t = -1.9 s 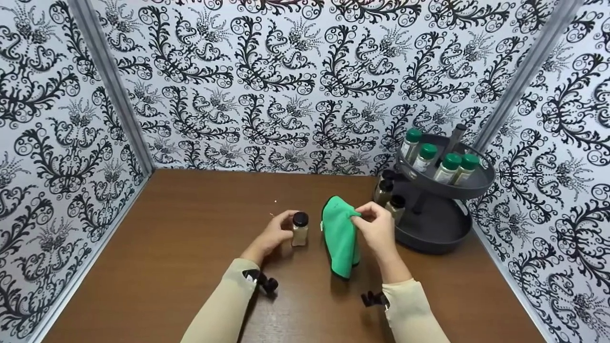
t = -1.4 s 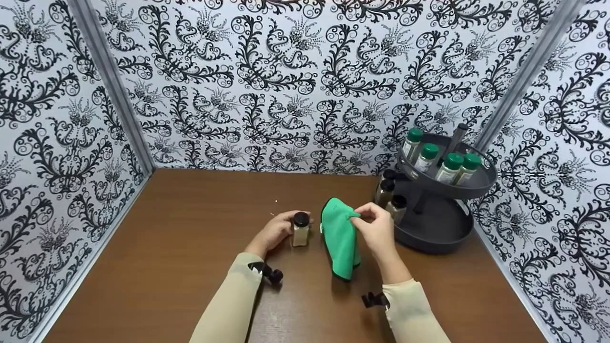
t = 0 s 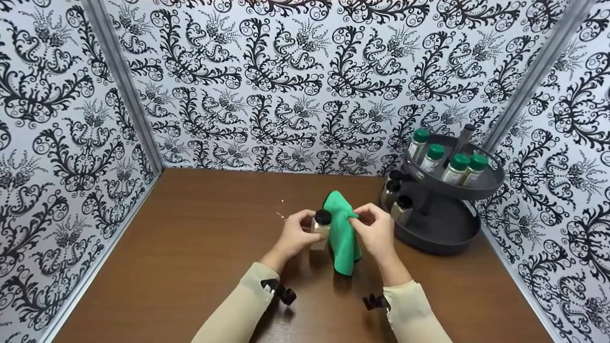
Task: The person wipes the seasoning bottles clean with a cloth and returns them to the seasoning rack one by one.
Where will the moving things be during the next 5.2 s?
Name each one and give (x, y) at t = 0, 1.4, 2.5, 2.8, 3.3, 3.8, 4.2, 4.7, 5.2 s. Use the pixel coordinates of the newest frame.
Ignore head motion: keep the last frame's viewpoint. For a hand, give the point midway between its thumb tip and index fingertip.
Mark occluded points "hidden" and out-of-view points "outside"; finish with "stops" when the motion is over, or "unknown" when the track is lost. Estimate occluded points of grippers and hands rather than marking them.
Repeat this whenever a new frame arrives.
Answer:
black-capped glass seasoning bottle: (320, 230) (328, 226) (321, 217) (322, 218) (328, 225) (325, 222) (322, 217) (324, 218) (329, 224)
green cleaning cloth: (342, 232) (342, 233) (328, 255) (331, 251) (342, 237) (336, 242) (326, 257) (331, 254) (343, 238)
left hand: (325, 231) (332, 226) (325, 218) (328, 219) (332, 226) (330, 223) (327, 218) (328, 218) (334, 225)
right hand: (353, 219) (348, 220) (334, 234) (338, 228) (349, 219) (344, 223) (335, 237) (337, 231) (349, 219)

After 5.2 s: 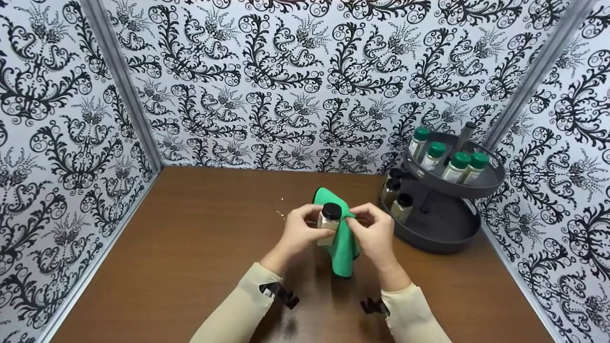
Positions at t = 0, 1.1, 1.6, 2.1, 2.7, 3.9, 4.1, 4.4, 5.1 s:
black-capped glass seasoning bottle: (329, 222) (324, 215) (324, 217) (330, 223) (314, 226) (305, 228) (304, 228) (304, 228) (312, 232)
green cleaning cloth: (343, 236) (327, 254) (331, 253) (344, 237) (347, 224) (352, 225) (350, 225) (350, 225) (345, 228)
left hand: (333, 223) (329, 216) (329, 217) (334, 225) (318, 227) (305, 227) (302, 224) (305, 228) (313, 235)
right hand: (349, 218) (336, 232) (338, 230) (348, 218) (365, 210) (370, 209) (368, 209) (368, 209) (362, 212)

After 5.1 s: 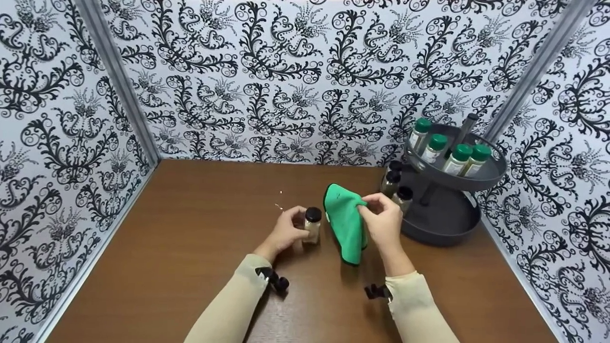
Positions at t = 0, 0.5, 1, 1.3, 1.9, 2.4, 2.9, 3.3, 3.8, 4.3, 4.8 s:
black-capped glass seasoning bottle: (312, 226) (326, 222) (325, 211) (324, 210) (328, 219) (322, 208) (326, 212) (331, 217) (329, 215) (325, 210) (328, 214)
green cleaning cloth: (345, 222) (344, 228) (332, 246) (332, 246) (345, 227) (326, 250) (338, 239) (348, 222) (340, 234) (329, 249) (339, 237)
left hand: (313, 228) (329, 225) (329, 214) (329, 214) (331, 222) (327, 211) (330, 215) stops
right hand: (362, 206) (352, 209) (339, 223) (339, 223) (352, 208) (335, 228) (344, 215) (357, 206) (348, 212) (338, 226) (345, 213)

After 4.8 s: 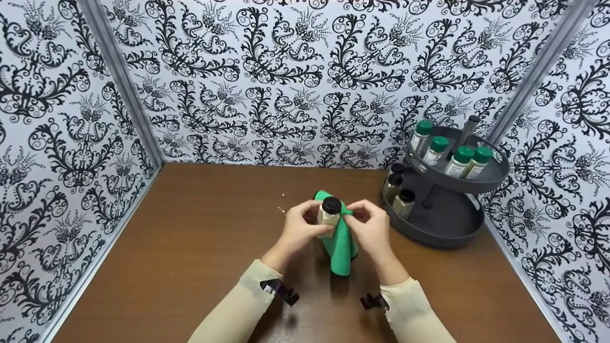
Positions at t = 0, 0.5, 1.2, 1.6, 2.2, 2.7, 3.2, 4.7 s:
black-capped glass seasoning bottle: (329, 216) (333, 222) (326, 212) (324, 210) (331, 218) (331, 219) (325, 211) (321, 204)
green cleaning cloth: (340, 239) (348, 226) (333, 247) (330, 250) (345, 233) (344, 231) (330, 249) (332, 238)
left hand: (333, 219) (336, 225) (330, 215) (328, 213) (334, 220) (335, 221) (330, 214) (324, 208)
right hand: (346, 215) (355, 209) (340, 223) (338, 227) (351, 213) (351, 213) (339, 225) (349, 215)

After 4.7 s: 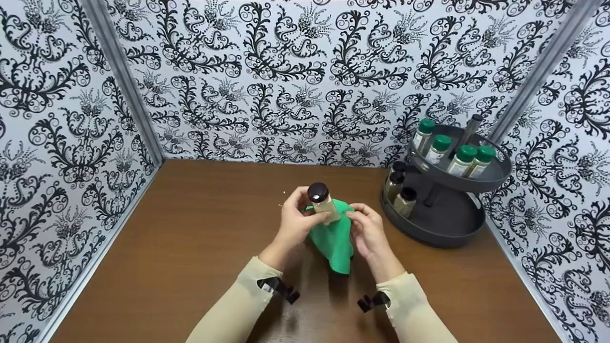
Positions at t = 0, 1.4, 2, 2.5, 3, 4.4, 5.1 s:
green cleaning cloth: (334, 236) (333, 233) (330, 236) (319, 249) (330, 239) (325, 247) (343, 231)
right hand: (350, 213) (353, 212) (349, 214) (333, 223) (347, 215) (337, 219) (357, 209)

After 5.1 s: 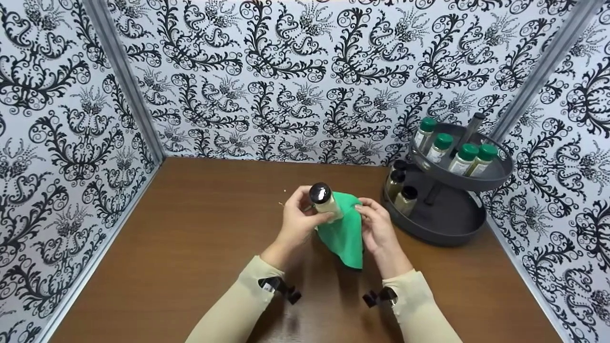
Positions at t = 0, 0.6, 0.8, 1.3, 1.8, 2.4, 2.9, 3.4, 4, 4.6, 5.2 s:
green cleaning cloth: (344, 230) (339, 233) (333, 237) (325, 247) (342, 232) (332, 240) (324, 247) (345, 230) (333, 240) (335, 238) (321, 245)
right hand: (358, 207) (353, 211) (349, 213) (338, 219) (356, 207) (345, 214) (338, 219) (358, 207) (345, 215) (352, 215) (341, 222)

